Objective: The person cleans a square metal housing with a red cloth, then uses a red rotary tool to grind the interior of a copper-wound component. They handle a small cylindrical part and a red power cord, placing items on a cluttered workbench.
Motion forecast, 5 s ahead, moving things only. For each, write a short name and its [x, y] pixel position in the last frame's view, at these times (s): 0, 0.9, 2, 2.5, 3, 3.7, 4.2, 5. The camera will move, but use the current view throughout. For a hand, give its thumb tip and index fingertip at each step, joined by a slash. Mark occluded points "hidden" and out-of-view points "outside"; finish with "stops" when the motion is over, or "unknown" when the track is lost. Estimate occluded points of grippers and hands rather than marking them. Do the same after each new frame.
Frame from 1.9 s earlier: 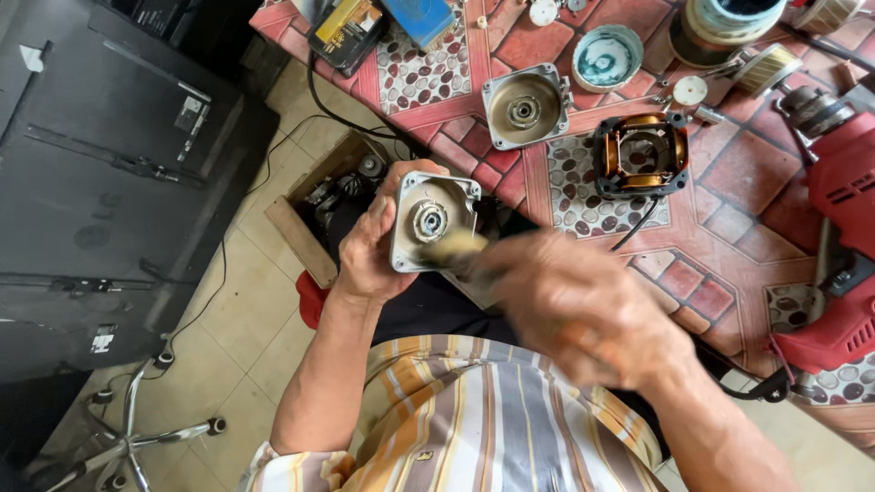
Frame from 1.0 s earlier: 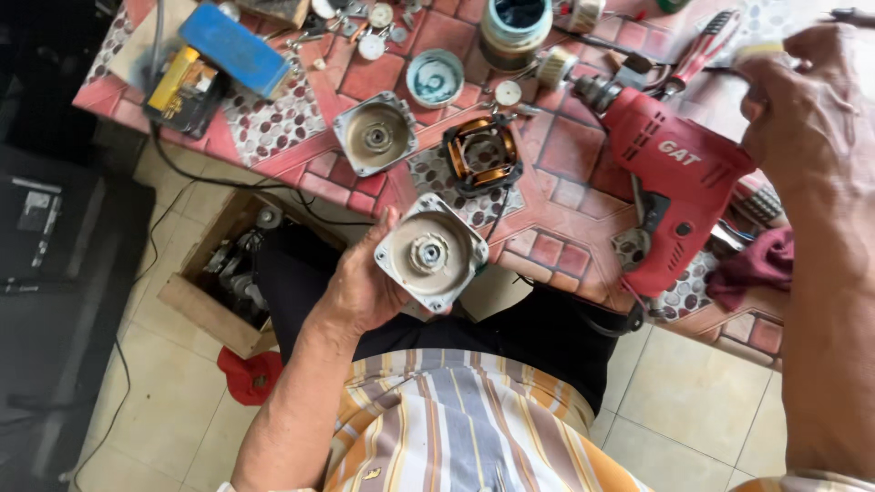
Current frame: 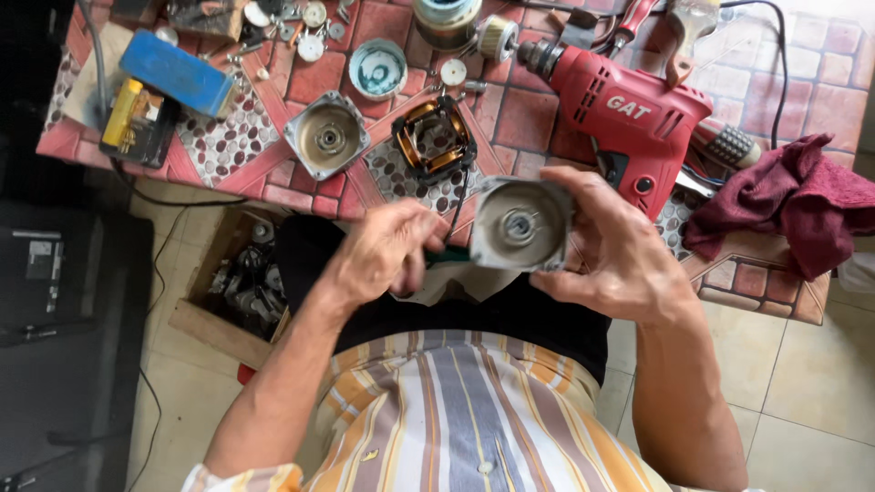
square silver motor housing: [521, 225] [534, 164] [493, 157] [493, 157] [493, 157] [493, 157] [493, 157] [466, 162]
black stator with copper windings: [433, 137] [421, 128] [428, 147] [468, 163] [469, 166] [467, 168] [464, 167] [457, 170]
left hand: [434, 216]/[446, 231] [443, 192]/[388, 61] [445, 213]/[395, 71] [479, 216]/[451, 92] [476, 220]/[455, 98] [475, 219]/[452, 94] [473, 217]/[453, 95] [468, 228]/[418, 96]
right hand: [532, 286]/[538, 183] [527, 233]/[566, 150] [482, 253]/[500, 211] [469, 260]/[484, 232] [463, 253]/[479, 229] [465, 254]/[481, 216] [469, 250]/[480, 218] [498, 197]/[488, 190]

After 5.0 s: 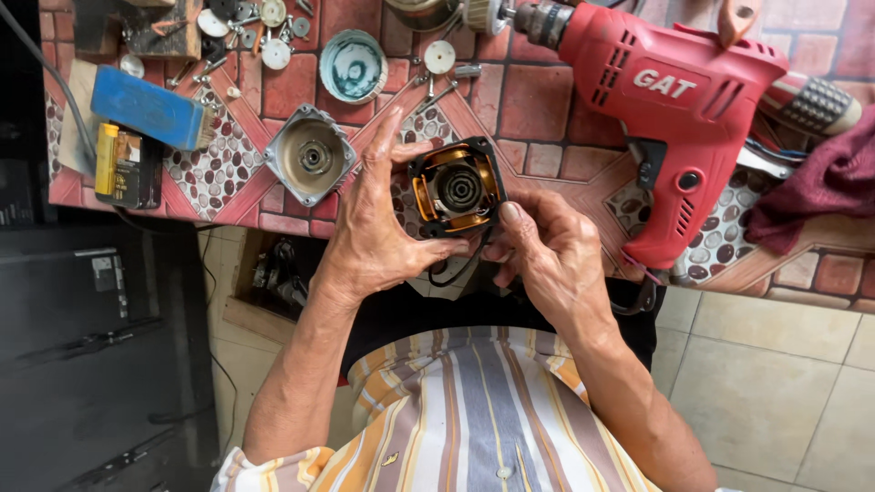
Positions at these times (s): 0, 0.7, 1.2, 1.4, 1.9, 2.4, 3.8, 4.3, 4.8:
square silver motor housing: [461, 189] [443, 177] [452, 180] stops
red electric drill: [670, 96] [670, 96] [670, 96] [670, 96] [670, 96] [670, 83] outside outside outside
cylindrical metal rotor with shaft: [484, 12] [484, 12] [484, 12] [484, 12] [484, 12] outside [112, 333] hidden hidden
left hand: [475, 254]/[395, 115] [479, 234]/[364, 163] [461, 259]/[354, 180] [308, 228]/[252, 198] [359, 121]/[355, 85] [607, 275]/[601, 196] outside/[224, 458] outside outside
right hand: [507, 215]/[497, 202] [510, 179]/[509, 191] [542, 163]/[528, 168] [591, 220]/[585, 193] [697, 242]/[811, 184] [630, 190]/[698, 191] [499, 266]/[516, 282] [487, 249]/[489, 243] [446, 236]/[446, 243]

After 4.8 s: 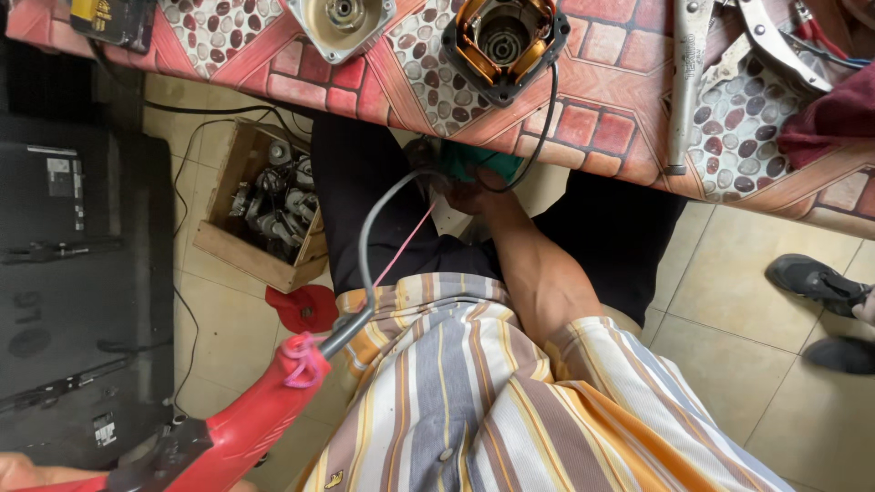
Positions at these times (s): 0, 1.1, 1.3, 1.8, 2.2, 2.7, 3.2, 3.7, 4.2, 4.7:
red electric drill: [191, 458] [212, 398] [331, 323] [403, 302] [416, 302] [420, 309] [416, 314] [402, 306] [401, 297] [402, 288]
cylindrical metal rotor with shaft: hidden [9, 273] [339, 138] [413, 141] [439, 149] [444, 149] [457, 155] [433, 181] [422, 174] [415, 186]
chuck key on red cord: hidden hidden hidden [500, 269] [442, 225] [456, 222] [468, 224] [442, 240] hidden hidden
left hand: outside [174, 394]/[181, 345] [343, 281]/[365, 226] [389, 228]/[442, 213] [429, 236]/[455, 231] [427, 236]/[450, 233] [423, 217]/[453, 204] [417, 216]/[427, 158] [395, 206]/[412, 173] [385, 213]/[412, 179]
right hand: [456, 163]/[455, 171] [508, 264]/[508, 232] [533, 296]/[560, 211] [517, 283]/[472, 227] [467, 235]/[458, 214] [463, 234]/[461, 213] [456, 254]/[460, 258] [448, 259]/[449, 259] [453, 259]/[432, 209] [456, 248]/[450, 230]

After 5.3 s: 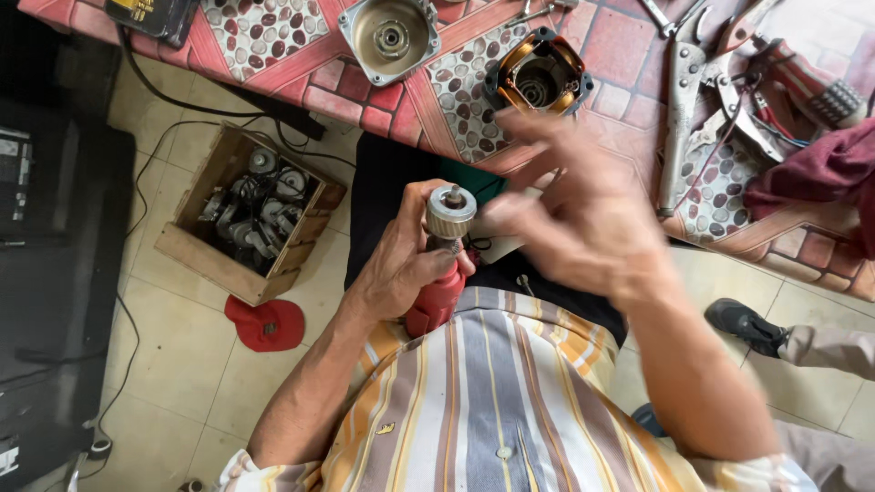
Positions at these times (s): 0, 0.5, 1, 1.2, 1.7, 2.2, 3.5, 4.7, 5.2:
red electric drill: [437, 294] [432, 293] [453, 273] [411, 266] [220, 240] [210, 267] [148, 220] [340, 214] [350, 214]
cylindrical metal rotor with shaft: [451, 212] [452, 208] [523, 150] [651, 175] [739, 255] [704, 277] [539, 279] [791, 224] outside
chuck key on red cord: [749, 79] [749, 79] [749, 79] [740, 99] [724, 135] [714, 159] [732, 154] hidden hidden
left hand: [455, 262]/[456, 206] [476, 287]/[434, 242] [482, 310]/[456, 255] [430, 281]/[395, 243] [179, 220]/[193, 226] [167, 249]/[177, 248] [91, 211]/[133, 169] [327, 191]/[339, 187] [334, 198]/[340, 192]
right hand: [508, 209]/[523, 123] [418, 234]/[444, 207] [503, 158]/[498, 147] [655, 137]/[649, 136] [730, 222]/[718, 221] [709, 285]/[664, 241] [516, 287]/[505, 253] outside/[770, 163] outside

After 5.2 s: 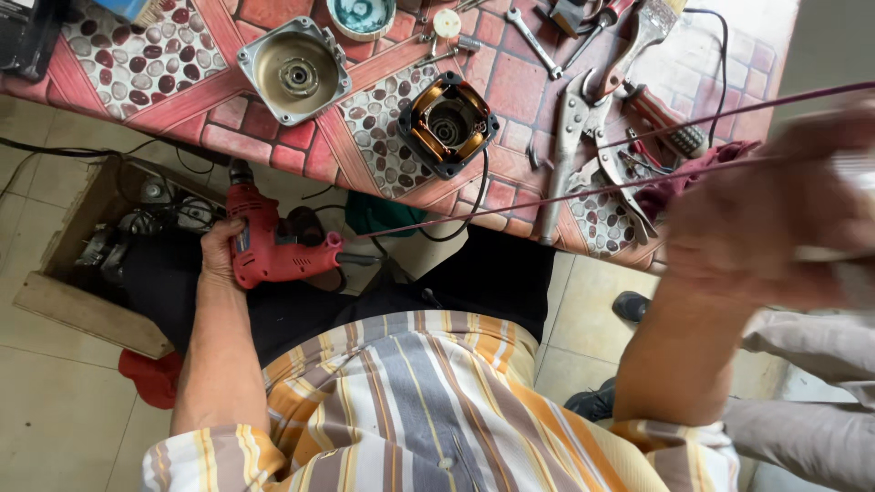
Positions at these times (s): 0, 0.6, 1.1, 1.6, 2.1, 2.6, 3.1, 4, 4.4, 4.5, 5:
red electric drill: [262, 246] [281, 241] [335, 234] [327, 241] [291, 223] [251, 203] hidden hidden hidden hidden hidden
cylindrical metal rotor with shaft: [855, 205] [701, 262] [428, 365] [132, 240] [150, 214] [430, 288] [650, 177] [532, 138] [565, 146] [578, 145] [566, 130]
left hand: [241, 231]/[248, 223] [282, 222]/[290, 227] [350, 229]/[346, 234] [310, 229]/[303, 229] [225, 167]/[212, 186] [180, 158]/[200, 189] [228, 177]/[209, 182] [368, 206]/[339, 224] [530, 49]/[532, 26] [549, 27]/outside [481, 182]/[406, 82]
right hand: outside/[868, 142] [714, 397]/[720, 397] [425, 411]/[416, 363] [76, 272]/[128, 248] [92, 238]/[126, 223] [424, 327]/[396, 288] [630, 208]/[654, 149] [512, 161]/[546, 135] [549, 169]/[578, 140] [562, 169]/[593, 138] [548, 154]/[588, 125]

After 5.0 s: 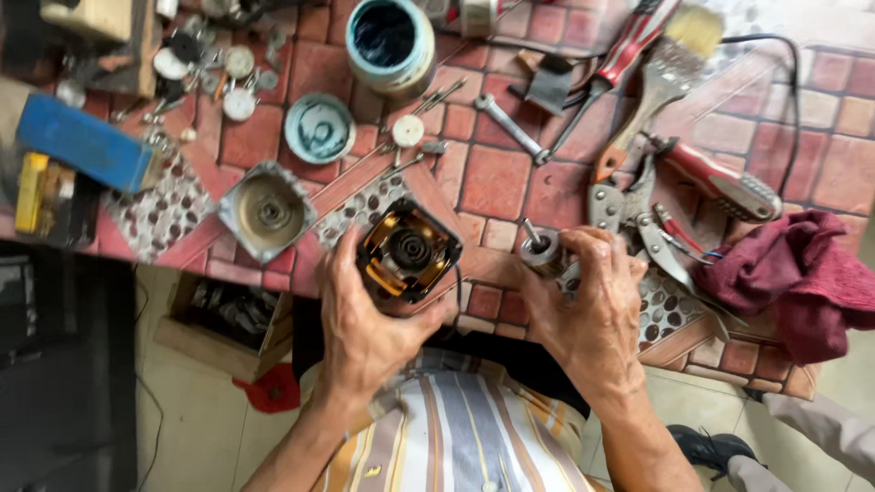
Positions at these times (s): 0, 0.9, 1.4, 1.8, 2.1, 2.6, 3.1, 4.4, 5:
square silver motor housing: [410, 250] [355, 295] [398, 268] [407, 243] stops
black stator with copper windings: [409, 251] [360, 294] [398, 269] [404, 244] stops
cylindrical metal rotor with shaft: [541, 251] [481, 293] [490, 289] [491, 276] [486, 280] [476, 304] [483, 308] [430, 342] [424, 378]
left hand: [452, 312]/[354, 236] [393, 321]/[308, 282] [436, 299]/[358, 251] [443, 280]/[370, 226] [449, 292]/[371, 222] [488, 372]/[451, 302] [502, 369]/[471, 303] [466, 359]/[427, 321] [455, 400]/[417, 356]
right hand: [523, 278]/[565, 248] [479, 324]/[488, 267] [485, 323]/[494, 271] [494, 309]/[489, 276] [476, 310]/[494, 277] [450, 332]/[488, 293] [458, 339]/[484, 293] [461, 361]/[445, 334] [453, 370]/[419, 411]

